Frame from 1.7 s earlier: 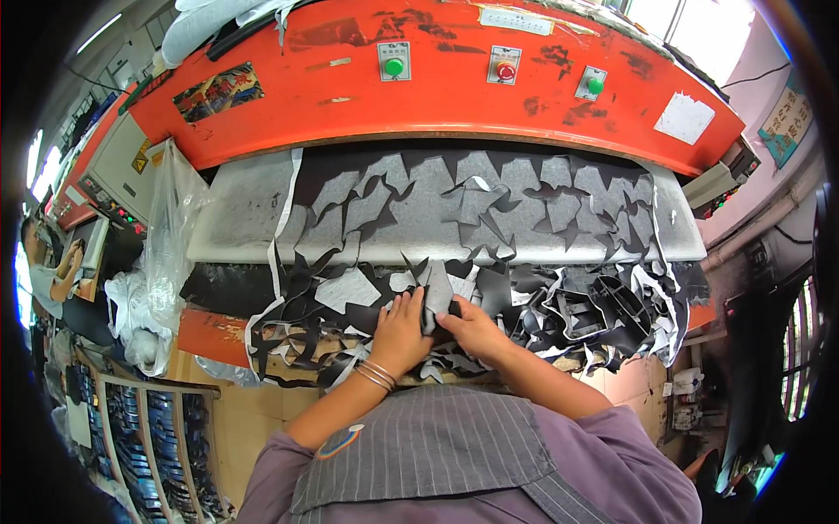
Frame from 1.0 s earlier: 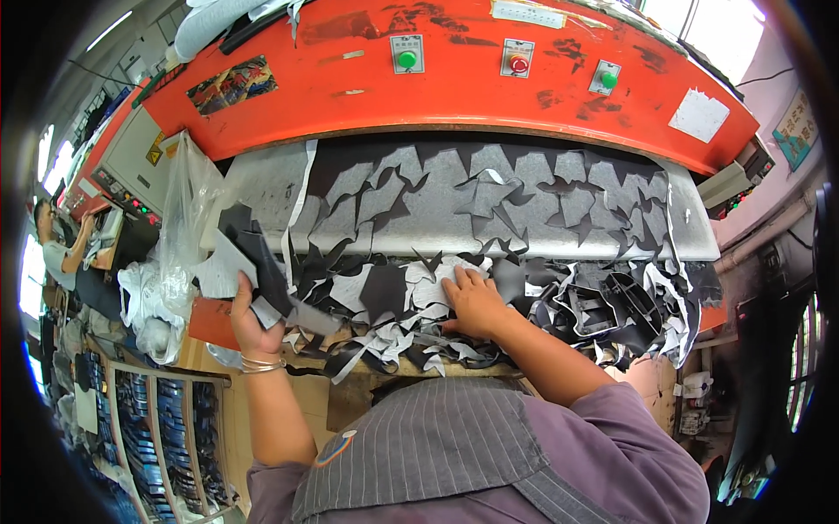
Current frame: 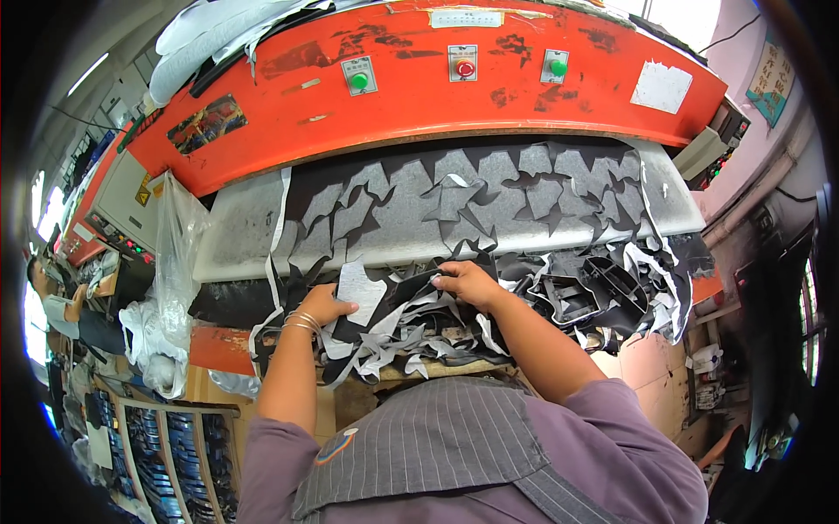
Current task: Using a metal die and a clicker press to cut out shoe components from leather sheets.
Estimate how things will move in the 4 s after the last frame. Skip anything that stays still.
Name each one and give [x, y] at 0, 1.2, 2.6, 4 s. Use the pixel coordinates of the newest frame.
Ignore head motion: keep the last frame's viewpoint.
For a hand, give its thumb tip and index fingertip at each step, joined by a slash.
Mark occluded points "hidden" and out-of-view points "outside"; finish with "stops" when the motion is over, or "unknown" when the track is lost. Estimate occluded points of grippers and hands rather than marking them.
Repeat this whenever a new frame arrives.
stack of cut leather pieces: [367, 296] [209, 279] [548, 392] outside
left hand: [356, 310]/[346, 296] [198, 289]/[209, 277] [560, 267]/[562, 273] [527, 438]/[535, 436]
right hand: [433, 287]/[433, 285] [359, 301]/[355, 293] [556, 386]/[579, 364] [457, 481]/[463, 476]

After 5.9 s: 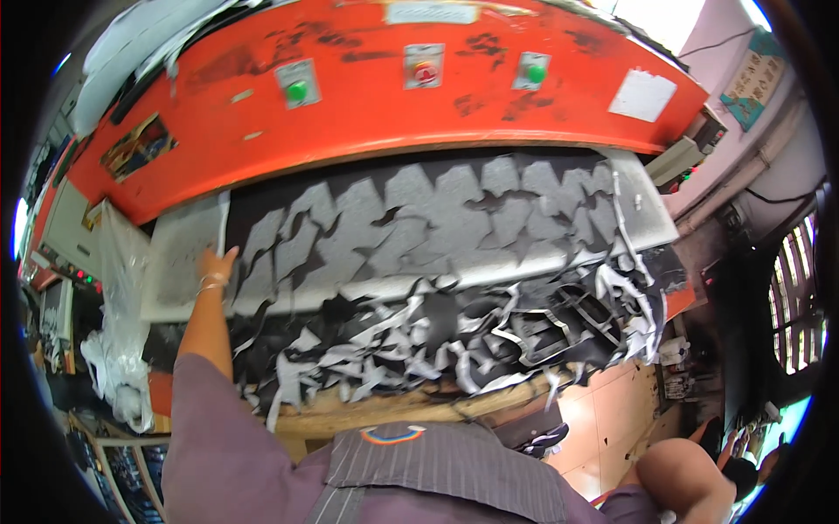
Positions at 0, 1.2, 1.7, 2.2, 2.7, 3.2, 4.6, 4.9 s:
large black leather sheet: [419, 220] [451, 204] [480, 203] [466, 184] [500, 188] [417, 281] stops
curved metal cutting die: [586, 314] [586, 314] [586, 314] [586, 314] [586, 314] [595, 274] hidden hidden
left hand: [234, 248]/[209, 245] [201, 274]/[183, 278] [212, 252]/[192, 239] [427, 285]/[448, 242] [516, 193]/[510, 189] [525, 197]/[522, 198] [505, 424]/[493, 400] [348, 328]/[329, 314]

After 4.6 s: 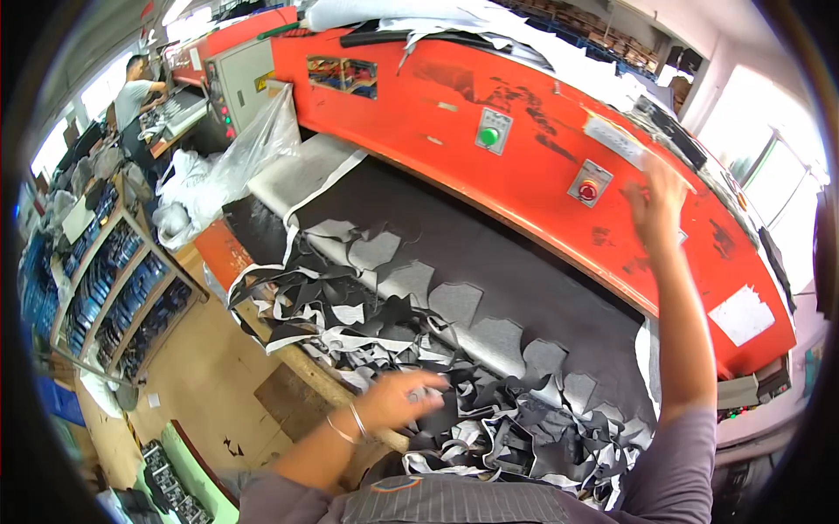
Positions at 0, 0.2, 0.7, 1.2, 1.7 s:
left hand: [442, 414]/[447, 394] [393, 272]/[388, 254] [435, 296]/[431, 270] [504, 399]/[487, 366] [422, 495]/[404, 475]
right hand: [636, 182]/[646, 153] [498, 426]/[490, 396] [532, 449]/[541, 426] [603, 375]/[600, 362] [582, 368]/[583, 344]

